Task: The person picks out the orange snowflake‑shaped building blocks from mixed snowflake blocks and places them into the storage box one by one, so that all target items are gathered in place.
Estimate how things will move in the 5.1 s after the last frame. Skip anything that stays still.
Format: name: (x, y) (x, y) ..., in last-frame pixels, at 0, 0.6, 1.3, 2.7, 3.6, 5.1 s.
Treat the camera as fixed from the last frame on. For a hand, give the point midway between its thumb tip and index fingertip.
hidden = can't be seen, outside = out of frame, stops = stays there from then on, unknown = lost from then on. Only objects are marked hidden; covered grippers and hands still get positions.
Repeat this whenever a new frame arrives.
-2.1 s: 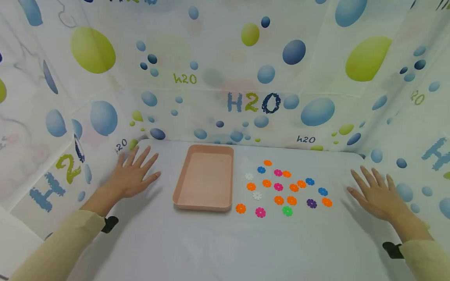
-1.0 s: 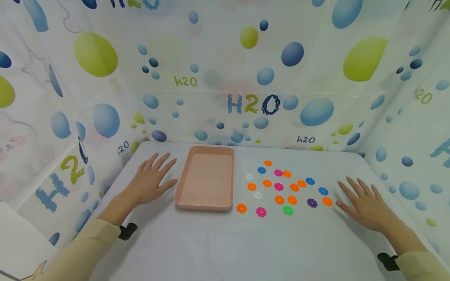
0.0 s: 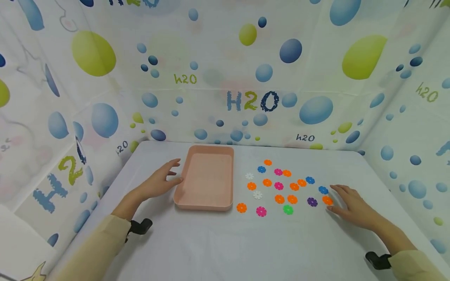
orange snowflake block: (328, 201) (328, 201) (327, 199) (305, 193) (278, 185) (227, 188)
right hand: (322, 198) (322, 199) (322, 200) (300, 192) (274, 184) (222, 186)

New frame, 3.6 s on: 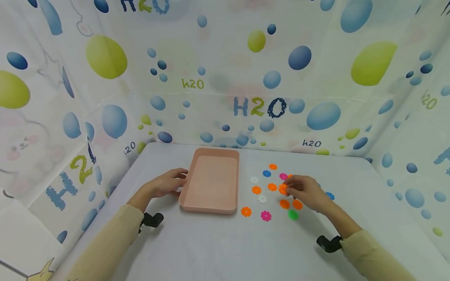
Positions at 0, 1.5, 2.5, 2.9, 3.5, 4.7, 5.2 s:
orange snowflake block: (283, 189) (232, 191) (204, 195) (195, 193) stops
right hand: (279, 189) (227, 189) (200, 193) (191, 191) (190, 192) (205, 192) (231, 191)

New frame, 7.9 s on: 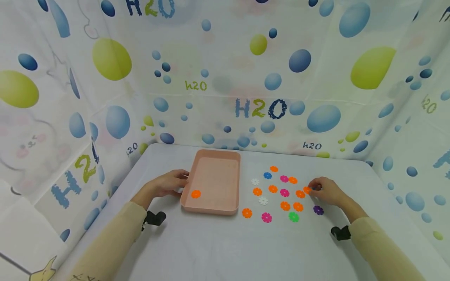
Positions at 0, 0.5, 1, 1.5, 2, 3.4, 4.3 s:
orange snowflake block: (307, 190) (306, 190) (307, 189) (308, 189) (305, 187) (267, 180) (242, 179)
right hand: (303, 191) (303, 191) (304, 191) (306, 189) (302, 187) (265, 181) (239, 180)

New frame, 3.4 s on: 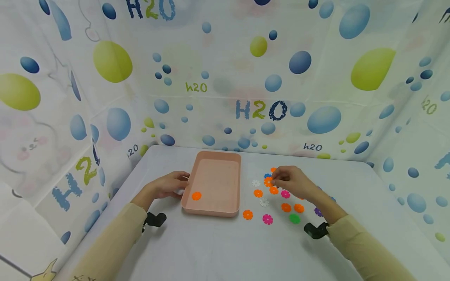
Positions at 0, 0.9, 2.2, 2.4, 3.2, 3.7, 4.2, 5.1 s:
orange snowflake block: (268, 182) (243, 181) (218, 189) (216, 190) (208, 195) stops
right hand: (266, 182) (240, 181) (215, 188) (213, 189) (206, 194) (204, 195) (205, 196) (226, 190)

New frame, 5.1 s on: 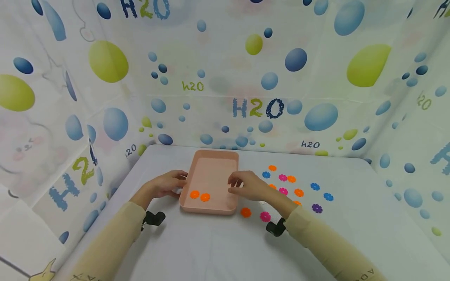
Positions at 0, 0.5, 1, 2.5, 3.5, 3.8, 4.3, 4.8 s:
orange snowflake block: (299, 192) (299, 192) (299, 192) (299, 193) (283, 186) (275, 184) (257, 182) (242, 182)
right hand: (223, 188) (259, 188) (287, 185) (296, 192) (280, 186) (272, 184) (255, 182) (240, 181)

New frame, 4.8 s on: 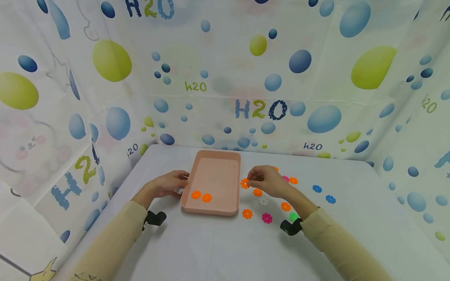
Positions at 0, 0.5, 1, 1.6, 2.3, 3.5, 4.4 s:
orange snowflake block: (245, 183) (229, 185) (220, 191) (219, 196) stops
right hand: (242, 182) (226, 184) (216, 190) (214, 194) (217, 190) (257, 185) (289, 177)

